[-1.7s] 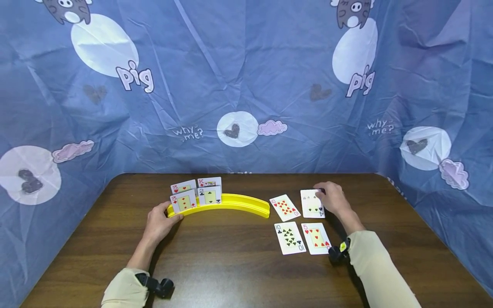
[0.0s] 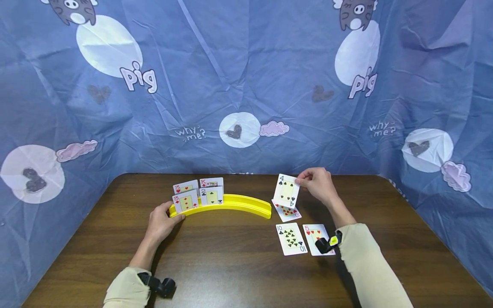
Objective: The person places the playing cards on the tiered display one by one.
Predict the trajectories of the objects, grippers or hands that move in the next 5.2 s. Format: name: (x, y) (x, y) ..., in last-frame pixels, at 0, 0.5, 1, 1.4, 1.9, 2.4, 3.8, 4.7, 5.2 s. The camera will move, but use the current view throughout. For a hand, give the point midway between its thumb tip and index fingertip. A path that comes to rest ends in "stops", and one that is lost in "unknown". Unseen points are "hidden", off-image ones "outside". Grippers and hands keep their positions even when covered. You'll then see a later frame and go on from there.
four of spades playing card: (287, 191) (271, 188) (257, 185) (248, 182) (242, 182) (240, 184) (239, 186) stops
right hand: (292, 179) (277, 177) (263, 173) (255, 171) (248, 171) (245, 174) (243, 176) (239, 178) (243, 174)

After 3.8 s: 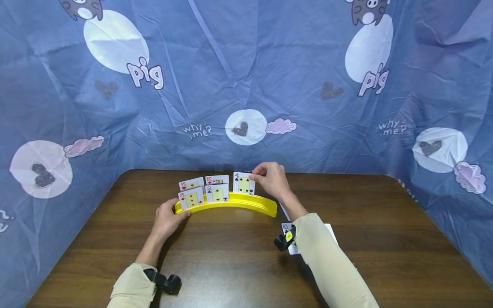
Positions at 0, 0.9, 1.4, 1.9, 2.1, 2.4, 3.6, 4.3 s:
right hand: (249, 174) (245, 176) (249, 173) (276, 173) (286, 178) (300, 184) (311, 212) (317, 223)

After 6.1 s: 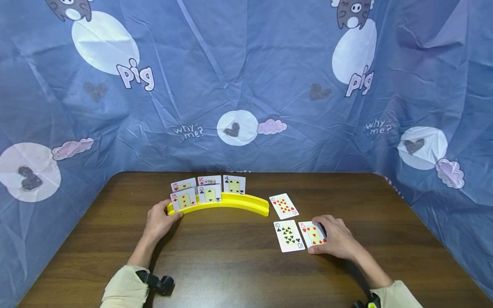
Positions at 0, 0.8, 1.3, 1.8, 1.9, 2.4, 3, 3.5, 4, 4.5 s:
five of hearts playing card: (313, 234) (311, 234) (310, 234) (310, 234) (310, 234) (310, 234) (316, 235) (326, 237) (323, 221) (321, 201)
right hand: (305, 231) (305, 230) (305, 230) (305, 230) (304, 230) (304, 230) (306, 229) (316, 225) (323, 211) (321, 192)

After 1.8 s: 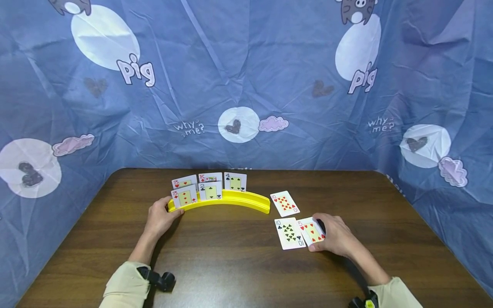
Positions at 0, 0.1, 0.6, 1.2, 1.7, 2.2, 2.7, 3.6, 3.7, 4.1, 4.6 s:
five of hearts playing card: (310, 232) (311, 232) (311, 232) (317, 233) (327, 235) (324, 219) (322, 199) (293, 184) (288, 183) (274, 180) (256, 179)
right hand: (306, 228) (305, 228) (305, 227) (307, 227) (317, 222) (324, 209) (323, 190) (295, 174) (291, 173) (277, 171) (260, 170)

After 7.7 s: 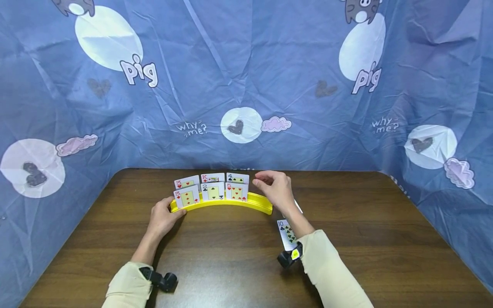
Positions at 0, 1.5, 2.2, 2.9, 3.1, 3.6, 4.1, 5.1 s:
ten of hearts playing card: (298, 206) (298, 206) (286, 204) stops
right hand: (252, 177) (279, 185) (280, 193) stops

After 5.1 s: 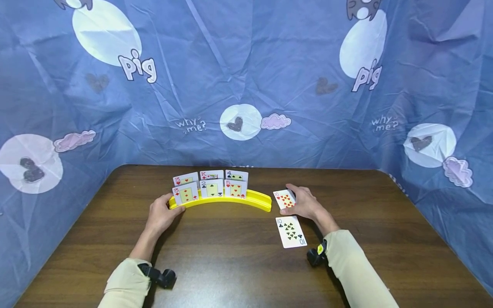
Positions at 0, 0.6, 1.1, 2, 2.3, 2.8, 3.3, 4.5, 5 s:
ten of hearts playing card: (285, 200) (284, 200) (284, 200) (284, 200) (282, 201) (284, 201) (286, 200) (293, 188) (289, 177)
right hand: (280, 195) (280, 195) (280, 195) (279, 195) (277, 196) (278, 195) (279, 197) (292, 179) (290, 170)

